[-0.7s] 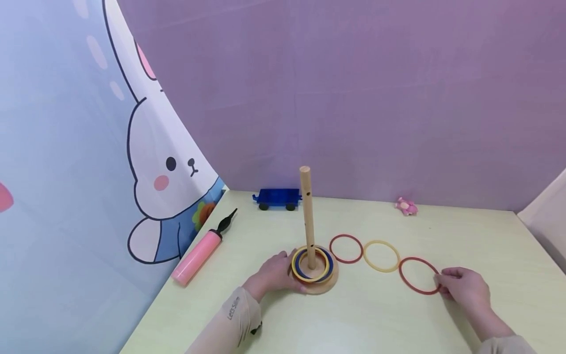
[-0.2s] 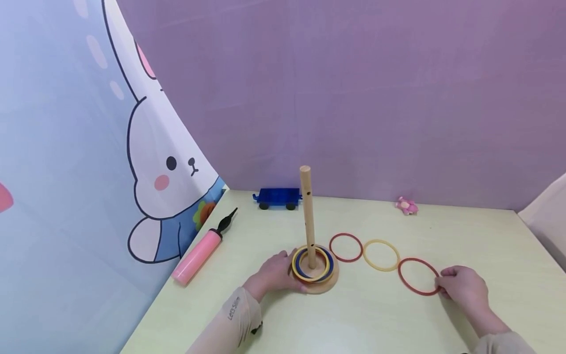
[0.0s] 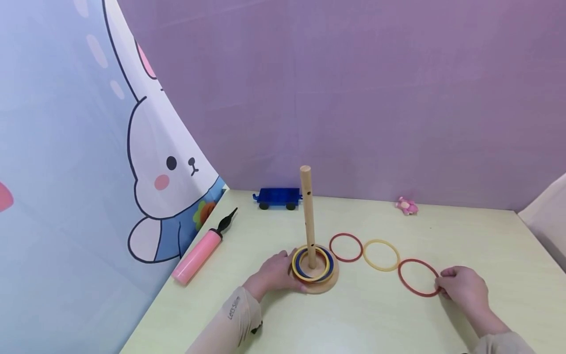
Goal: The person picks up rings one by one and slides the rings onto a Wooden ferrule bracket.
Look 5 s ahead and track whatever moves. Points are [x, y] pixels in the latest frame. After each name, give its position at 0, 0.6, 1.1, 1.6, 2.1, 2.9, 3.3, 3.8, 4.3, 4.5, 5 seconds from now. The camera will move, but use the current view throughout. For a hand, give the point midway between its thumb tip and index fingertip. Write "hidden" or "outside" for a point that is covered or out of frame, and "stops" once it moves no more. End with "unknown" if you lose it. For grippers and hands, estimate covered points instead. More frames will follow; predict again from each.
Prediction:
red plastic ring: [419, 277] [418, 280] [403, 274] [376, 269] [353, 267] [318, 260] [308, 249] [306, 235] [303, 211] [303, 203] [306, 187]
right hand: [439, 281] [435, 281] [420, 272] [393, 264] [369, 259] [336, 250] [327, 239] [324, 226] [323, 202] [324, 195] [328, 181]

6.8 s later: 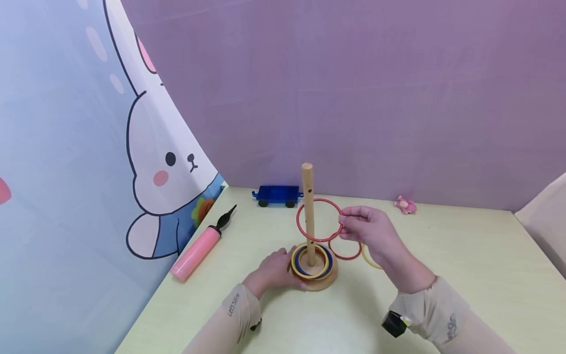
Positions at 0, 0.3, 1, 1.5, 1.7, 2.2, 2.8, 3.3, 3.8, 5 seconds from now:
red plastic ring: [320, 220] [319, 226] [317, 250] [314, 260] [313, 260] [314, 260] stops
yellow plastic ring: [379, 254] [379, 254] [379, 254] [379, 254] [379, 254] [379, 254] [379, 254] [380, 254] [381, 254] [382, 266]
right hand: [338, 218] [338, 225] [333, 247] [329, 256] [328, 255] [334, 254] [370, 251] [392, 253] [399, 257] [399, 267]

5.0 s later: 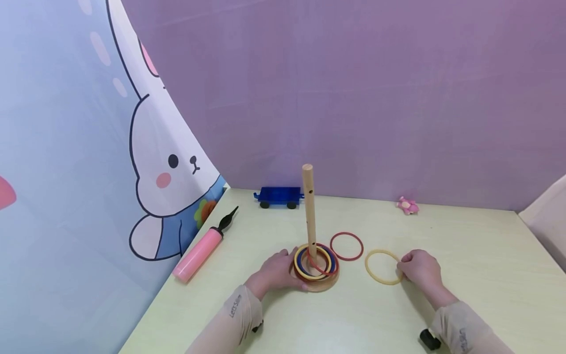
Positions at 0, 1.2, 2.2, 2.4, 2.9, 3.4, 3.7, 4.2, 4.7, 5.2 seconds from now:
yellow plastic ring: [384, 266] [381, 268] [354, 255] [348, 256] [326, 260] [317, 248] [314, 234] [310, 205] [314, 183] [316, 221]
right hand: [402, 268] [397, 267] [373, 251] [366, 252] [345, 254] [338, 243] [336, 229] [333, 199] [335, 180] [334, 219]

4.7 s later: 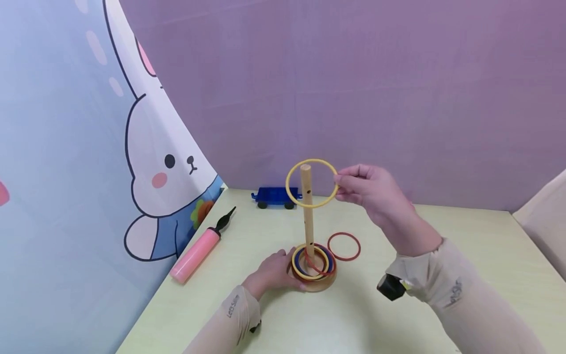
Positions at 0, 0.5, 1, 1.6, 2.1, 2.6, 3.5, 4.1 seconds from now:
yellow plastic ring: [312, 183] [314, 222] [311, 253] [312, 260] stops
red plastic ring: [344, 247] [344, 247] [344, 247] [344, 247] [344, 247] [344, 246] [350, 255] [357, 261]
right hand: [333, 180] [331, 219] [326, 250] [328, 256] [348, 248] [357, 248] [364, 258] [371, 261]

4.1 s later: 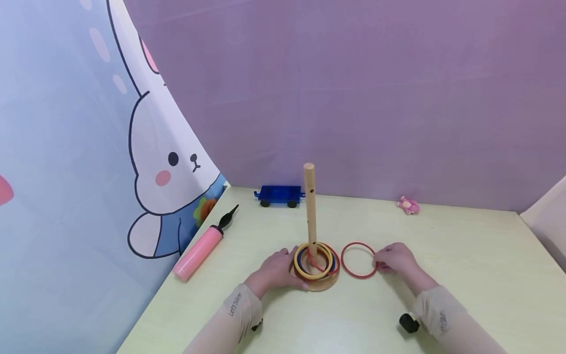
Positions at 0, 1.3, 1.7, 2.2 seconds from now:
red plastic ring: [360, 261] [340, 269] [319, 262] [307, 238]
right hand: [374, 261] [354, 262] [338, 252] [327, 229]

